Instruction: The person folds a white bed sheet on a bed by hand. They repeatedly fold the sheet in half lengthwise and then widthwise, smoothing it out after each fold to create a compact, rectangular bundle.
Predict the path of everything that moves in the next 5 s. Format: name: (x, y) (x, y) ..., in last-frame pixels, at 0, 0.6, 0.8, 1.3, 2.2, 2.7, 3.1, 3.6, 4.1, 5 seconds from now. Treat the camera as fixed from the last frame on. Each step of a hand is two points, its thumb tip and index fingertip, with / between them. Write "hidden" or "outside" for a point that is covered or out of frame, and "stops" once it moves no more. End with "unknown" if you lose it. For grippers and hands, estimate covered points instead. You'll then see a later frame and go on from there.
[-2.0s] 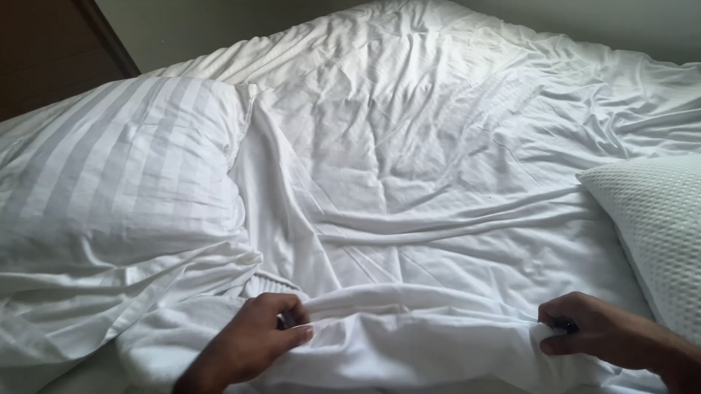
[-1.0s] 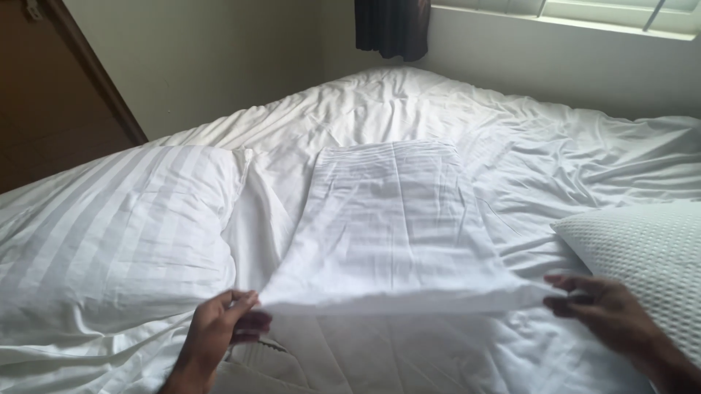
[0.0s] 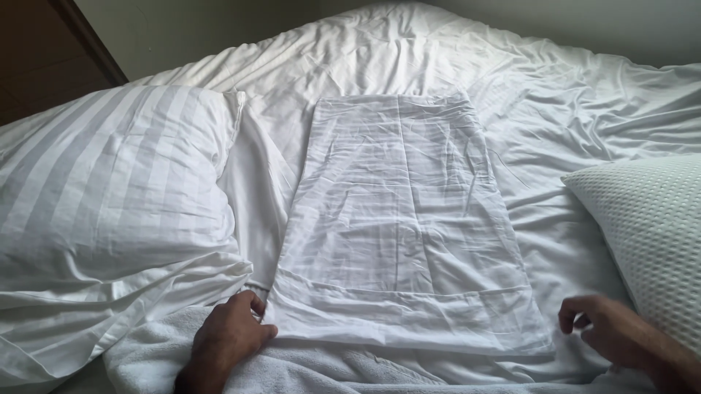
left hand: (273, 334)/(257, 312) (360, 333)/(343, 286) (343, 319)/(313, 276) (321, 306)/(284, 270) (357, 326)/(331, 284) (317, 314)/(305, 279) (306, 302)/(299, 282) (282, 282)/(287, 274) (349, 314)/(347, 286) (340, 347)/(288, 265)
right hand: (577, 340)/(565, 336) (418, 347)/(429, 296) (433, 332)/(454, 289) (466, 314)/(506, 289) (443, 326)/(469, 292) (518, 323)/(484, 294) (524, 315)/(511, 299) (504, 286)/(514, 288) (444, 310)/(442, 288) (469, 314)/(513, 289)

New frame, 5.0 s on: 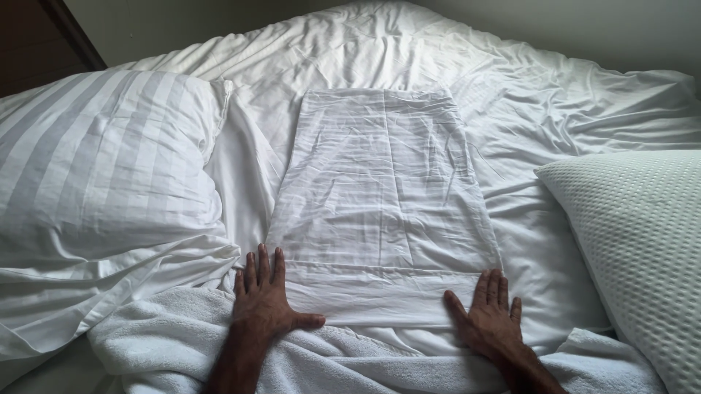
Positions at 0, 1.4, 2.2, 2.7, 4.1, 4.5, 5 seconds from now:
white pillowcase-sized sheet: (383, 201) (383, 201) (383, 201) (389, 199) (386, 217) stops
left hand: (325, 324)/(276, 248) (329, 287)/(297, 249) (273, 270)/(255, 245) (265, 264)/(254, 268) (358, 303)/(335, 252) (335, 284)/(308, 249) (346, 269)/(320, 240)
right hand: (446, 295)/(487, 272) (448, 295)/(486, 274) (462, 298)/(496, 281) (522, 293)/(533, 290) (404, 289)/(432, 248) (454, 268)/(492, 250) (433, 265)/(462, 237)

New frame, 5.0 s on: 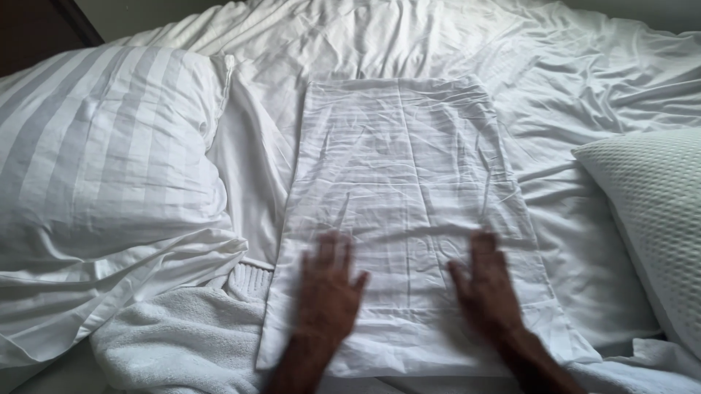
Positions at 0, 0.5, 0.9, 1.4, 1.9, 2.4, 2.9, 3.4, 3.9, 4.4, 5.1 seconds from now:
left hand: (362, 268)/(334, 235) (369, 276)/(349, 240) (340, 262)/(302, 233) (400, 295)/(393, 257) (358, 268)/(335, 234) (341, 257)/(306, 228) (371, 274)/(348, 238) (348, 262)/(318, 234) (351, 255)/(314, 230) (406, 258)/(402, 227) (356, 229)/(338, 198)
right hand: (457, 263)/(489, 232) (418, 281)/(434, 244) (446, 269)/(471, 240) (403, 292)/(410, 248) (435, 269)/(461, 239) (464, 261)/(500, 239) (445, 275)/(467, 245) (487, 266)/(520, 244) (499, 268)/(540, 241) (421, 260)/(419, 225) (460, 232)/(483, 202)

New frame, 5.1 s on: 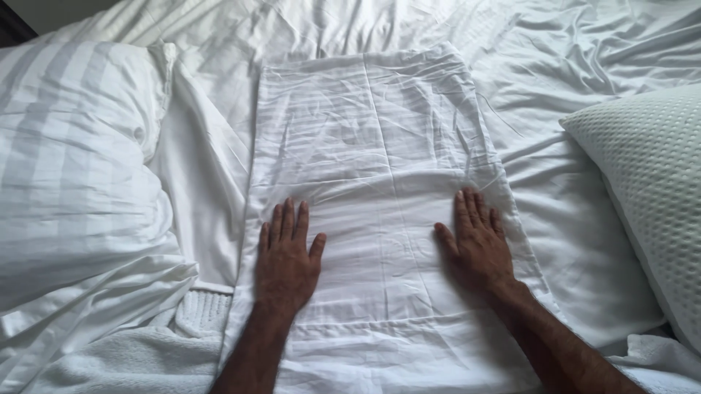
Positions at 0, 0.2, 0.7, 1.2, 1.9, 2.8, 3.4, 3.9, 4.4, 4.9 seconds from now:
left hand: (323, 235)/(302, 202) (307, 237)/(278, 208) (316, 242)/(279, 213) (357, 261)/(327, 225) (337, 274)/(305, 240) (299, 303)/(282, 263) (264, 310)/(261, 261) (239, 292)/(223, 277) (242, 309)/(223, 290) (250, 321)/(219, 309)
right hand: (438, 227)/(461, 191) (450, 227)/(475, 196) (445, 231)/(480, 201) (400, 271)/(416, 227) (442, 269)/(463, 233) (481, 294)/(490, 248) (512, 302)/(502, 243) (541, 289)/(552, 255) (539, 295)/(551, 289) (548, 294)/(558, 292)

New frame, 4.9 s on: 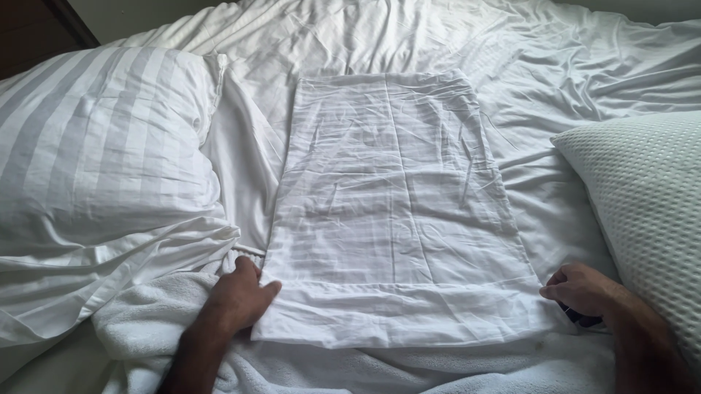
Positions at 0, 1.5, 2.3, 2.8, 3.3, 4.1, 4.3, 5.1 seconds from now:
left hand: (278, 285)/(251, 275) (270, 226)/(263, 233) (277, 253)/(264, 238) (282, 279)/(264, 252) (284, 243)/(279, 242) (368, 282)/(362, 240) (348, 279)/(336, 242) (322, 256)/(295, 223)
right hand: (544, 293)/(554, 293) (542, 241)/(546, 255) (527, 262)/(540, 259) (559, 287)/(555, 277) (533, 242)/(542, 240) (423, 276)/(433, 238) (444, 261)/(466, 230) (461, 249)/(492, 222)

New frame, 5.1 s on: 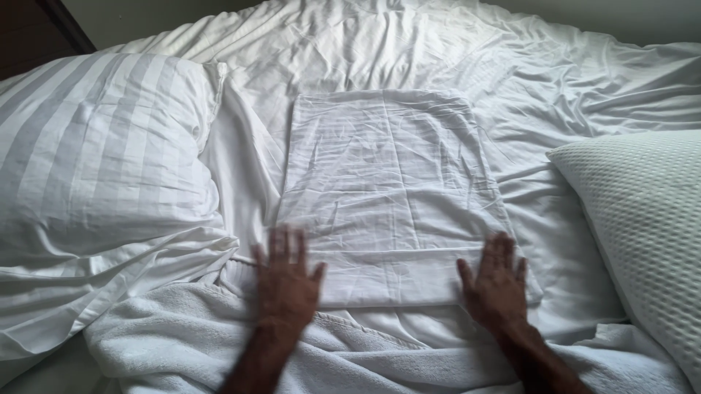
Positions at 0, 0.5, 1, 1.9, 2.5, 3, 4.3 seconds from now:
white pillowcase-sized sheet: (392, 212) (392, 212) (392, 212) (392, 212) (403, 207) (389, 230) (389, 230)
left hand: (326, 264)/(300, 231) (390, 296)/(377, 258) (339, 264)/(314, 233) (285, 263)/(267, 245) (282, 240)/(269, 229) (265, 257)/(241, 239) (383, 281)/(380, 245)
right hand: (463, 261)/(494, 234) (406, 284)/(414, 247) (439, 264)/(466, 239) (503, 271)/(532, 264) (552, 261)/(566, 257) (516, 301)/(537, 292) (403, 290)/(407, 250)

